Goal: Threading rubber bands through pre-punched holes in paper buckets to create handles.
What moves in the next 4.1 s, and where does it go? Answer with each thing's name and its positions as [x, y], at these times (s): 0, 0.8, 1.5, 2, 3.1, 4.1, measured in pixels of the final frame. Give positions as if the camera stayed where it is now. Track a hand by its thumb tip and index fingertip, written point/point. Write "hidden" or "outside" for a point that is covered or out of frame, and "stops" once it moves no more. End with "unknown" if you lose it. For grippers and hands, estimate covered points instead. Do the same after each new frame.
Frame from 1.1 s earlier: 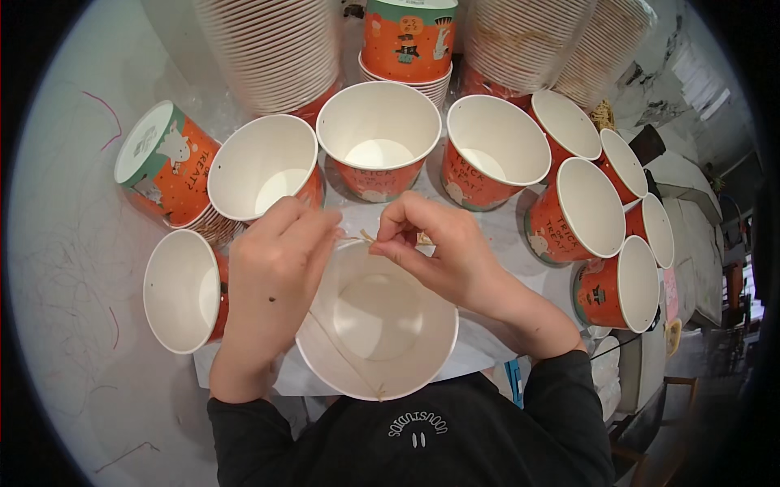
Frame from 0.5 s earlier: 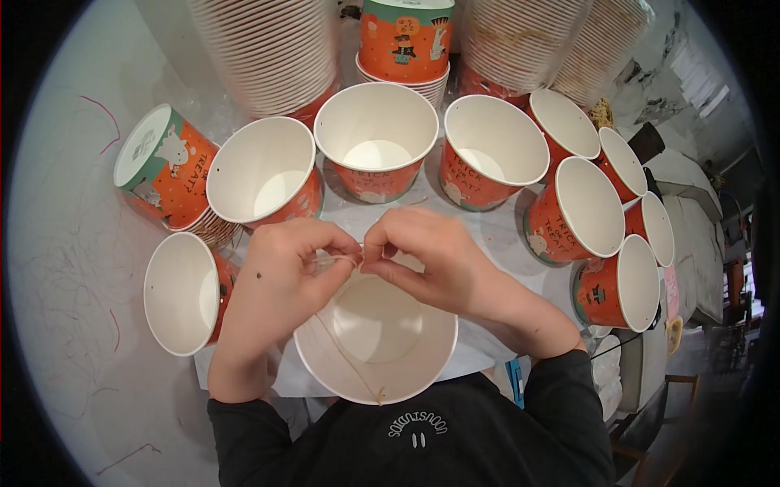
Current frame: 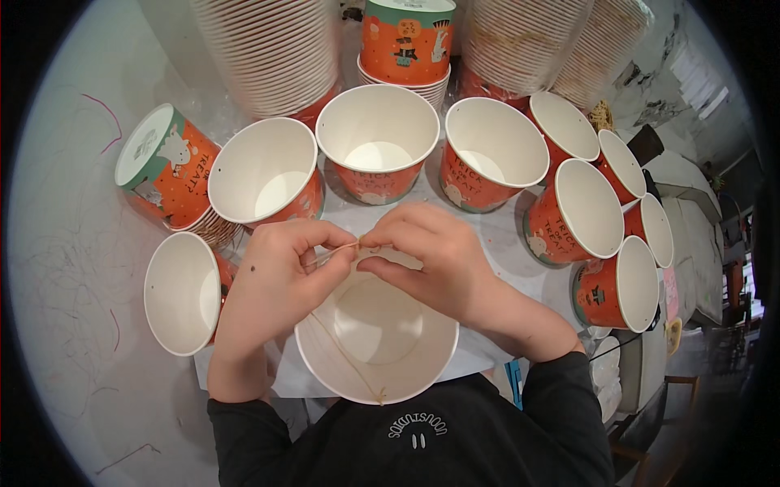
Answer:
orange Halloween paper bucket: [378, 326] [376, 340] [365, 341] [368, 344] stops
thin tan rubber band: [317, 319] [320, 316] [317, 316] [329, 316] [331, 321] [330, 331]
left hand: [344, 254]/[345, 251] [359, 241]/[354, 281] [370, 263]/[370, 261] [372, 258]/[371, 259] [366, 245]/[354, 243] [366, 264]/[365, 247]
right hand: [374, 263]/[372, 242] [376, 284]/[372, 275] [399, 269]/[393, 262] [401, 269]/[394, 260] [387, 260]/[389, 246] [387, 268]/[386, 260]

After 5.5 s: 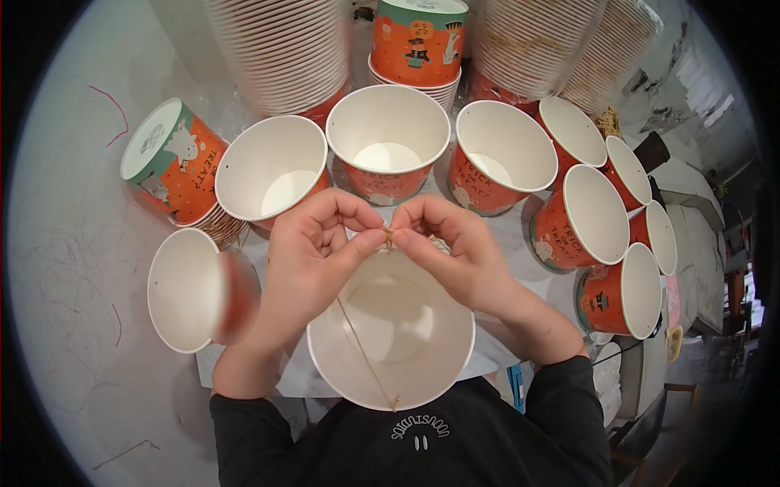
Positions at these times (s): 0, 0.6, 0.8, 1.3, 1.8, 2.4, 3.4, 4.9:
orange Halloween paper bucket: [391, 326] [388, 325] [387, 323] [388, 324] [385, 321] [386, 324] [379, 331] [329, 268]
thin tan rubber band: [344, 309] [348, 312] [346, 302] [349, 308] [343, 307] [338, 309] [319, 312] [399, 353]
left hand: [379, 234]/[374, 222] [385, 244]/[376, 239] [383, 241]/[376, 240] [383, 245]/[376, 227] [371, 230]/[369, 234] [374, 238]/[373, 235] [349, 244]/[344, 244] outside
right hand: [396, 240]/[393, 235] [395, 236]/[391, 237] [399, 238]/[397, 235] [396, 235]/[393, 235] [388, 245]/[394, 233] [389, 247]/[400, 239] [416, 257]/[423, 254] [395, 268]/[371, 203]

